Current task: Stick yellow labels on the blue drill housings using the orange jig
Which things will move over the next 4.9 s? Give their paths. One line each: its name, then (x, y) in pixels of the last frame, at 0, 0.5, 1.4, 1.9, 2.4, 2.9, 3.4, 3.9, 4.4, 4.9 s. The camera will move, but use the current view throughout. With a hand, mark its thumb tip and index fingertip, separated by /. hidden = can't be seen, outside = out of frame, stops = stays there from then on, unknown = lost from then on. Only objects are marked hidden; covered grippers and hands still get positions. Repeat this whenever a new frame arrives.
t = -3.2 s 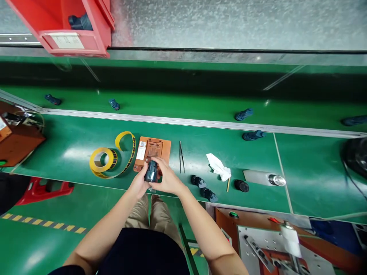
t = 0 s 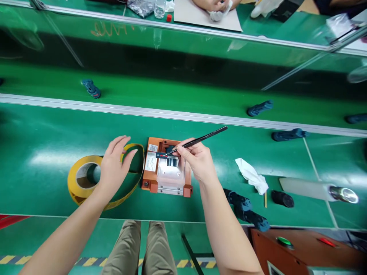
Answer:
blue drill housing: (171, 155) (171, 155) (171, 155) (171, 155) (171, 155) (171, 155) (171, 155) (171, 157) (208, 245) hidden
black tweezers: (195, 141) (206, 148) (206, 149) (228, 151) (203, 159) (206, 161) stops
clear hinged jig cover: (171, 173) (171, 173) (171, 173) (171, 173) (171, 217) (166, 207) (166, 208) (166, 205) (168, 219) (168, 219)
small dark logo label: (161, 155) (174, 161) (174, 162) (174, 162) (174, 162) (174, 162) (174, 162) (171, 163) outside hidden
left hand: (136, 152)/(133, 140) (170, 195)/(177, 182) (169, 191)/(176, 173) (174, 192)/(178, 164) (169, 224)/(179, 231) (161, 217)/(169, 213) (157, 217)/(165, 215) (160, 217)/(165, 216) (196, 246)/(188, 204) unknown
right hand: (178, 147)/(179, 146) (190, 154)/(189, 153) (189, 155)/(189, 154) (209, 151)/(208, 150) (203, 168)/(205, 161) (183, 175)/(173, 168) (178, 167)/(169, 163) (168, 167)/(176, 156) outside/(230, 254) unknown

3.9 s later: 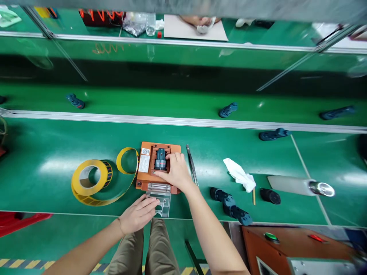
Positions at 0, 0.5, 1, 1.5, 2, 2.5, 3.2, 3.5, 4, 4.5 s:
blue drill housing: (161, 160) (170, 219) hidden hidden hidden hidden hidden hidden hidden hidden
small dark logo label: (160, 164) (178, 241) hidden hidden hidden hidden hidden hidden hidden hidden
left hand: (152, 213)/(156, 213) (157, 217)/(159, 191) unknown
right hand: (157, 168)/(165, 159) (176, 255)/(179, 222) unknown

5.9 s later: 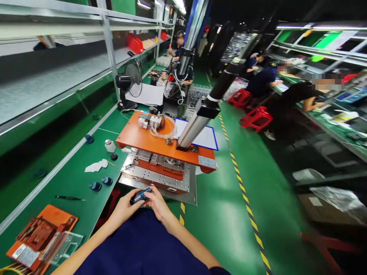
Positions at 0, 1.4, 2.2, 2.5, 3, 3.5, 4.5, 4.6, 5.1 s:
blue drill housing: (142, 196) (150, 197) (154, 197) (154, 197) (154, 197) (154, 197) (157, 196) (157, 194) (154, 179)
left hand: (142, 201)/(143, 191) (149, 202)/(150, 193) (152, 203)/(153, 193) (153, 203)/(153, 194) (153, 203)/(153, 194) (153, 203)/(153, 194) (156, 203)/(156, 194) (157, 200)/(156, 191) (155, 184)/(153, 176)
right hand: (145, 193)/(147, 191) (152, 194)/(153, 193) (155, 194)/(156, 192) (156, 195)/(157, 193) (157, 196)/(157, 193) (157, 195)/(157, 191) (158, 193)/(157, 192) (162, 190)/(161, 188) (172, 164)/(172, 161)

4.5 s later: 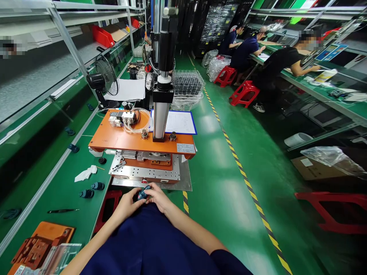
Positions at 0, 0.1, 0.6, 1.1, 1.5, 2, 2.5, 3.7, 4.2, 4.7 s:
blue drill housing: (144, 192) (144, 190) (140, 176) (161, 159) (161, 159) (162, 159) hidden hidden hidden hidden
blue drill housing: hidden hidden (158, 158) (181, 179) (185, 173) (153, 192) (110, 217) outside stops
blue drill housing: (11, 213) (11, 213) (11, 213) (11, 213) (11, 213) (11, 213) (11, 213) outside outside outside
left hand: (144, 200)/(144, 190) (144, 196)/(144, 188) (141, 181)/(139, 174) (159, 160)/(160, 157) (160, 160)/(158, 159) (111, 166)/(109, 167) (115, 216)/(116, 207) outside outside (14, 271)/(40, 255)
right hand: (144, 190)/(145, 188) (148, 185)/(148, 184) (159, 157)/(159, 155) (182, 183)/(183, 177) (185, 176)/(186, 174) unknown

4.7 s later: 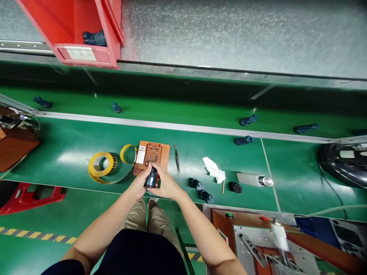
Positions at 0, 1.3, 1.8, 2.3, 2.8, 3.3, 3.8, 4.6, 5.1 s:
blue drill housing: (151, 177) (154, 154) stops
black tweezers: (177, 160) (178, 159) (181, 157) (185, 160) (189, 162) (172, 152) (150, 137) (168, 145) (171, 148)
small dark logo label: hidden hidden hidden hidden hidden (127, 141) (132, 148) (150, 154) (154, 158)
left hand: (150, 164)/(156, 171) (137, 168)/(138, 161) (111, 173)/(109, 163) (124, 139)/(127, 132) (131, 132)/(130, 130) (127, 140)/(126, 136) (128, 147)/(127, 149) (135, 140)/(129, 135) (150, 177)/(153, 170)
right hand: (150, 187)/(150, 162) (174, 164)/(179, 163) (177, 163)/(179, 161) (183, 163)/(180, 162) (188, 164)/(183, 164) (161, 153)/(161, 151) (142, 139)/(142, 138) (158, 148)/(160, 149) (162, 151)/(163, 151)

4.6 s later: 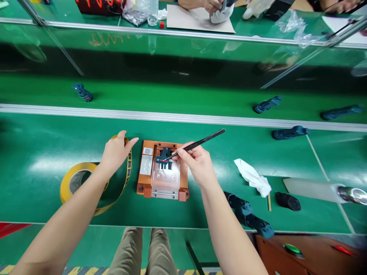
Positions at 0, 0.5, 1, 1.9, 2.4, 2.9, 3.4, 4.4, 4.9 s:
black tweezers: (195, 144) (198, 149) (197, 150) (222, 151) (204, 157) stops
clear hinged jig cover: (166, 177) (166, 177) (166, 177) (168, 176) (163, 214) (165, 212) (163, 213) hidden hidden
left hand: (135, 139)/(125, 132) (164, 199)/(169, 186) (163, 197)/(169, 186) (173, 182)/(167, 155) (155, 232)/(165, 227) (155, 220)/(163, 207) (154, 219)/(162, 206) unknown
right hand: (178, 150)/(179, 151) (183, 155)/(182, 155) (182, 156)/(182, 155) (203, 154)/(204, 152) (191, 170)/(188, 158) (174, 169)/(165, 165) (164, 168)/(171, 156) unknown

